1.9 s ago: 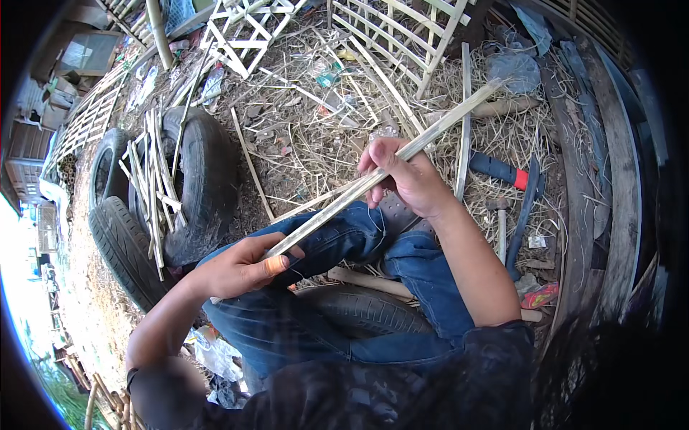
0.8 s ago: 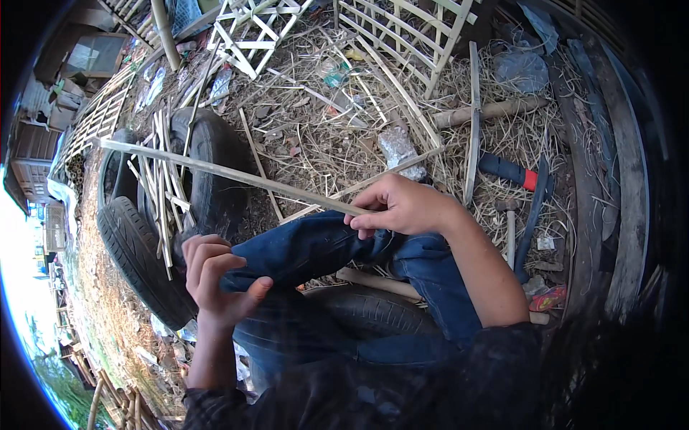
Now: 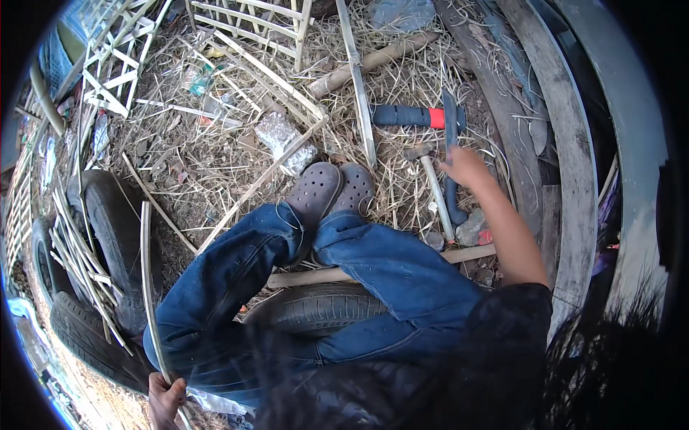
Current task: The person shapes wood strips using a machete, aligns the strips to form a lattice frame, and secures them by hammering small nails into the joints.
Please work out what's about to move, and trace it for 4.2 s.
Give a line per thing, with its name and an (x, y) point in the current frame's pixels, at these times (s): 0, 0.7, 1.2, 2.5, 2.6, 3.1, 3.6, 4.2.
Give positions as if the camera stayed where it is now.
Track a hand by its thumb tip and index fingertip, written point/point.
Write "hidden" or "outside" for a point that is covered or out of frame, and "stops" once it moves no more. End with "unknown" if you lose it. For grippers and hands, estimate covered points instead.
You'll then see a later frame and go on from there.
long flat bamboo strip: (149, 301) (224, 251) (218, 246) (265, 253) (273, 240) (276, 231) (260, 233) (261, 240)
machete with dark handle: (450, 145) (457, 146) (417, 169) (145, 259) (180, 158) (320, 73) (348, 89) (147, 241)
left hand: (177, 379)/(173, 378) (257, 341)/(231, 345) (256, 323)/(230, 320) (278, 330)/(258, 317) (279, 327)/(262, 311) (281, 329)/(259, 323) (280, 323)/(254, 318) (279, 321)/(257, 315)
right hand: (442, 166)/(451, 159) (461, 181)/(468, 184) (471, 166)/(469, 184) (331, 228)/(361, 196) (357, 170)/(393, 153) (411, 129)/(433, 137) (424, 142)/(437, 149) (334, 228)/(361, 202)

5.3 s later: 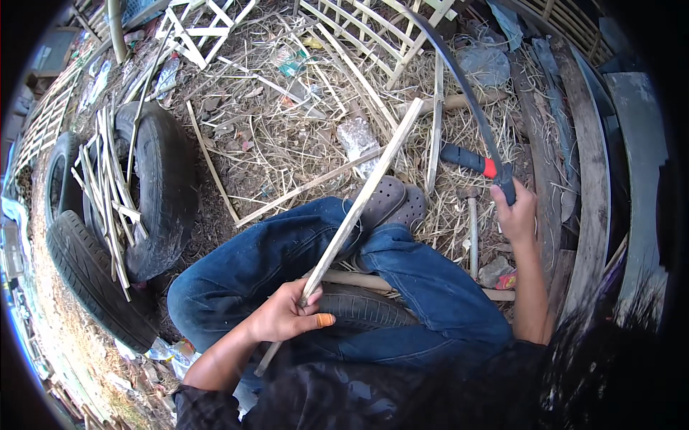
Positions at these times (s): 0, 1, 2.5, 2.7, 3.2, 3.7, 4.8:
long flat bamboo strip: (350, 220) (358, 223) (175, 189) (162, 202) (247, 148) (350, 186) (403, 108)
machete with dark handle: (476, 107) (556, 130) (299, 121) (274, 117) (417, 14) (470, 17) (316, 176)
left hand: (334, 322)/(306, 304) (333, 332)/(312, 307) (207, 214)/(214, 210) (201, 226)/(210, 224) (260, 250)/(239, 237) (251, 268)/(218, 242) (365, 257)/(338, 229)
right hand: (492, 187)/(498, 190) (542, 180)/(534, 200) (367, 249)/(371, 225) (353, 242)/(352, 214) (439, 173)/(453, 164) (500, 147)/(508, 132) (401, 213)/(434, 183)

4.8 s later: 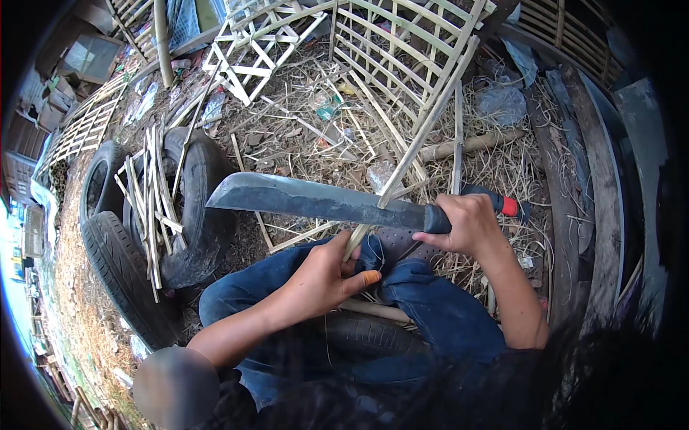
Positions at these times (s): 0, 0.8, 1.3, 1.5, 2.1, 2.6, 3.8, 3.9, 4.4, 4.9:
long flat bamboo strip: (412, 152) (416, 192) (420, 198) (433, 182) (457, 212) (387, 154) (343, 211) (348, 210) (368, 183) (380, 145)
machete with dark handle: (339, 204) (387, 171) (473, 144) (487, 144) (548, 135) (522, 158) (486, 253) stops
left hand: (377, 276)/(357, 252) (377, 296)/(353, 277) (368, 300)/(345, 281) (379, 293)/(357, 276) (373, 314)/(348, 299) (307, 239)/(279, 233) (268, 229)/(252, 216) (265, 224)/(249, 210) (273, 250)/(262, 181) (155, 382)/(250, 410)
right hand: (411, 241)/(442, 217) (441, 219)/(466, 206) (488, 201)/(501, 200) (495, 207)/(506, 205) (529, 187)/(534, 196) (528, 202)/(532, 213) (479, 220)/(487, 209) (456, 208)/(465, 192) (456, 220)/(455, 237) (420, 201)/(417, 209)

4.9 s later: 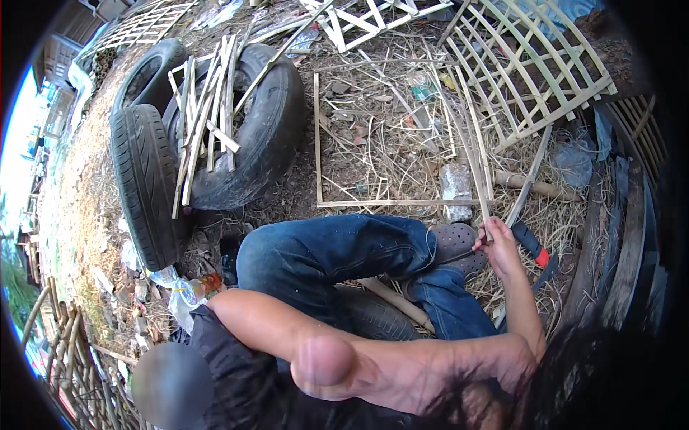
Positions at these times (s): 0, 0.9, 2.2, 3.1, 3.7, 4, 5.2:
long flat bamboo strip: (472, 150) (451, 142) (457, 138) (451, 145) (447, 143) (449, 144) (455, 142)
left hand: (217, 383)/outside (437, 264)/(432, 240) (450, 210)/(434, 214) (443, 198)/(431, 206) (438, 198)/(425, 207) (440, 198)/(426, 208) (443, 200)/(432, 209)
right hand: (486, 218)/(480, 224) (456, 206)/(450, 209) (465, 196)/(465, 192) (466, 217)/(469, 216) (452, 212)/(455, 212) (454, 210)/(457, 211) (468, 222)/(466, 219)

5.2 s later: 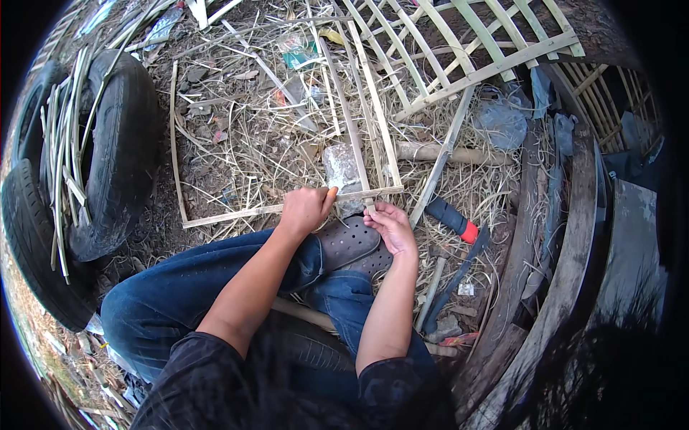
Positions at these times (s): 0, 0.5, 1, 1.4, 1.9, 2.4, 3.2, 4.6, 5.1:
long flat bamboo strip: (347, 113) (365, 106) (340, 114) (348, 118) (347, 119) (344, 116) (346, 117) stops
left hand: (334, 191)/(323, 202) (334, 190)/(322, 201) (333, 190)/(321, 202) (328, 190)/(318, 200) (327, 189)/(315, 201) (327, 189)/(317, 201) (350, 202)/(355, 173) (351, 202)/(361, 179) (351, 203)/(361, 178)
right hand: (371, 212)/(369, 206) (373, 217)/(371, 210) (368, 213)/(366, 208) (361, 202)/(359, 199) stops

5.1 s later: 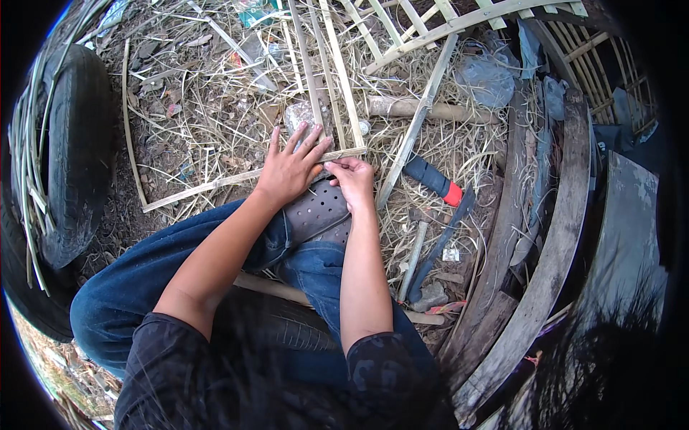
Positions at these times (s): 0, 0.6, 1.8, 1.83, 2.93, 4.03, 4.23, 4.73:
long flat bamboo strip: (309, 75) (305, 70) (302, 59) stops
right hand: (327, 163)/(329, 162) (326, 163)/(328, 163) (342, 187)/(345, 178) (353, 197)/(357, 188) (365, 285)/(367, 283) (282, 174)/(285, 164) (239, 150)/(242, 144) (205, 167)/(202, 157)

